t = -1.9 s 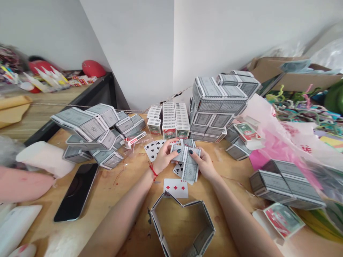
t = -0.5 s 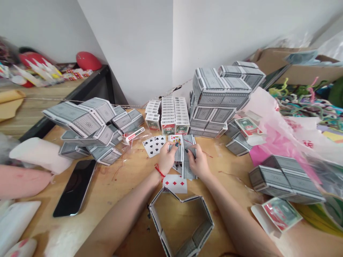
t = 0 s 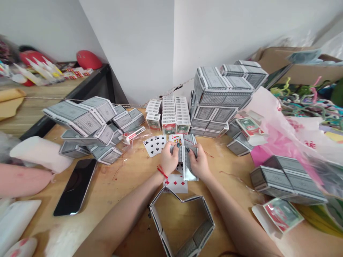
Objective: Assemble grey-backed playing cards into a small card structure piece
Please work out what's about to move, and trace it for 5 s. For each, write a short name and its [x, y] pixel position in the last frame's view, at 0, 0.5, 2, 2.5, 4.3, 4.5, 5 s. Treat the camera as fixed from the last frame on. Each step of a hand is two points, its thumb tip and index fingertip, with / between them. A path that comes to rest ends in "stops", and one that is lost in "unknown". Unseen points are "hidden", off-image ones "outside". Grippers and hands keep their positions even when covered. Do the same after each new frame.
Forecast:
folded grey-backed card assembly: [186, 155] [186, 154] [163, 142] [162, 146] hidden [162, 141] [165, 142]
red face card: [175, 141] [175, 141] [175, 141] [175, 141] [177, 151] [176, 155] [176, 156]
left hand: [177, 146]/[178, 148] [178, 147]/[178, 148] [149, 136]/[168, 136] [152, 135]/[167, 133] unknown
right hand: [190, 151]/[192, 152] [190, 150]/[191, 152] [189, 152]/[185, 146] [184, 153]/[176, 148] [184, 155]/[182, 146] [182, 157]/[179, 148] [183, 157]/[177, 150]

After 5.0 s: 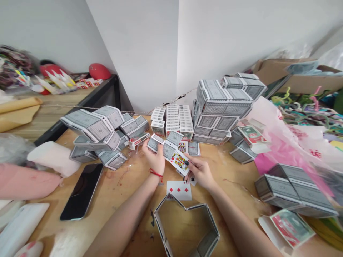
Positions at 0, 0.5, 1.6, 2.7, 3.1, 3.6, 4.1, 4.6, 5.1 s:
folded grey-backed card assembly: [169, 148] [172, 150] [174, 150] [185, 155] [185, 155] [184, 155] [183, 154] [183, 155] [185, 155]
red face card: [181, 162] [182, 162] [183, 162] [199, 157] stops
left hand: [161, 143]/[150, 139] [164, 145]/[153, 140] [168, 147]/[157, 142] [179, 160]/[180, 155] [181, 160]/[181, 154] [179, 159]/[179, 155] [178, 158]/[178, 154] [180, 159]/[180, 154] [182, 159]/[183, 156]
right hand: [187, 163]/[181, 156] [187, 162]/[182, 155] [187, 162]/[183, 155] [198, 154]/[201, 156] [197, 155]/[202, 157] [197, 156]/[201, 157] [198, 155]/[202, 157] [196, 155]/[200, 158] [195, 154]/[198, 158]

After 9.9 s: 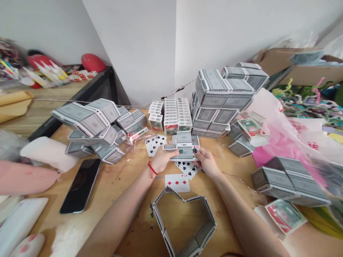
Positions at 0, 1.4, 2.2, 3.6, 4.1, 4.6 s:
folded grey-backed card assembly: [184, 148] [175, 147] [175, 149] [177, 147] [176, 149] [179, 150]
red face card: [196, 151] [185, 163] [179, 165] [181, 161] [191, 149] [196, 150]
left hand: [181, 153]/[181, 146] [171, 146]/[173, 138] [158, 126]/[169, 133] unknown
right hand: [193, 150]/[195, 158] [187, 165]/[185, 167] [178, 168]/[179, 171] [179, 160]/[181, 168] [192, 161]/[187, 148] [194, 150]/[195, 147]

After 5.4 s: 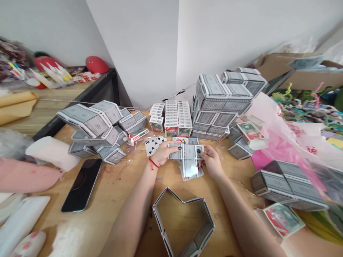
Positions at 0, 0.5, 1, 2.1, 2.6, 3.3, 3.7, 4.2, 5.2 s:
right hand: [198, 151]/[197, 149] [198, 151]/[201, 155] [199, 151]/[198, 153] [200, 150]/[200, 154] [196, 151]/[197, 157] [196, 152]/[197, 156] [197, 152]/[196, 154] [197, 151]/[196, 153] [194, 155]/[196, 159]

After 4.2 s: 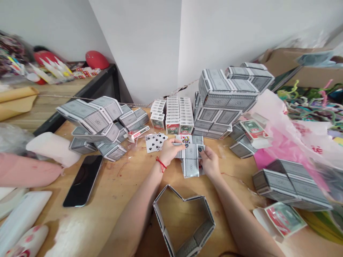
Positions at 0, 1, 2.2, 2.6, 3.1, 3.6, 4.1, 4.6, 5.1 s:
folded grey-backed card assembly: [190, 158] [186, 157] [188, 151] [188, 152] [189, 153] [187, 154] [188, 154] [188, 154] [190, 146]
red face card: [201, 151] [197, 152] [202, 148] [202, 148] [202, 149] [200, 149] [200, 150] [201, 151] [203, 142]
left hand: [186, 146]/[182, 144] [182, 146]/[178, 143] [186, 147]/[179, 138] [186, 148]/[179, 138] [187, 148]/[180, 138] [186, 144]/[180, 139] [187, 148]/[180, 140] [189, 150]/[181, 141] [184, 144]/[182, 136]
right hand: [199, 149]/[197, 151] [195, 153]/[197, 156] [200, 149]/[200, 153] [199, 149]/[199, 152] [200, 150]/[203, 156] [198, 153]/[202, 157] [198, 154]/[201, 158] [198, 154]/[200, 158] [205, 144]/[201, 145]

